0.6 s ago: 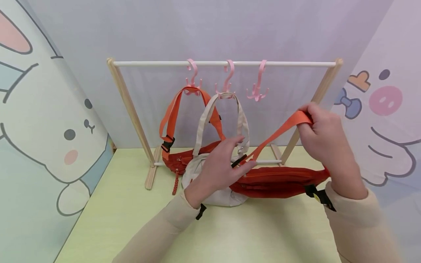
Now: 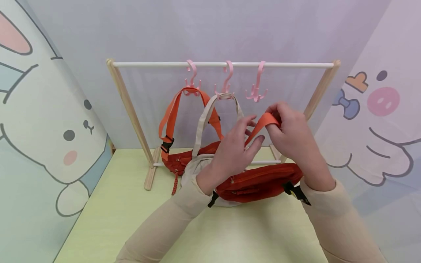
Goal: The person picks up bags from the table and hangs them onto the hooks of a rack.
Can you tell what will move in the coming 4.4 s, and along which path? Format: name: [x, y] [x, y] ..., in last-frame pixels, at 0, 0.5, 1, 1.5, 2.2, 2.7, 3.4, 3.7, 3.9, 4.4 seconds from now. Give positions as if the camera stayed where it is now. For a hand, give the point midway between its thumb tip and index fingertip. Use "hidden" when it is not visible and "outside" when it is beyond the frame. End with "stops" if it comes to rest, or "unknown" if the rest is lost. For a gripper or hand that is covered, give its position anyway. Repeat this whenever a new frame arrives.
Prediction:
red waist bag with orange strap: [259, 182] [252, 180] [255, 181] [257, 176] [256, 157] [253, 153] [250, 153] [250, 154] [250, 154] [250, 157]
left hand: [262, 128] [260, 113] [257, 107] [254, 111] [247, 104] [246, 98] [245, 100] [245, 101] [245, 102] [243, 105]
right hand: [271, 116] [265, 114] [273, 118] [284, 105] [288, 80] [280, 74] [272, 76] [271, 79] [272, 81] [273, 86]

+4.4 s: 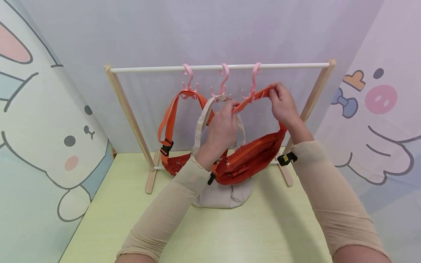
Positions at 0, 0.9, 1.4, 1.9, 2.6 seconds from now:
red waist bag with orange strap: [249, 159] [252, 165] stops
pink plastic hook: [253, 83] [259, 84] [266, 83] stops
left hand: [240, 107] [236, 118] [235, 123] [236, 130] [237, 136]
right hand: [270, 87] [277, 97] [284, 101] [282, 108] [282, 115]

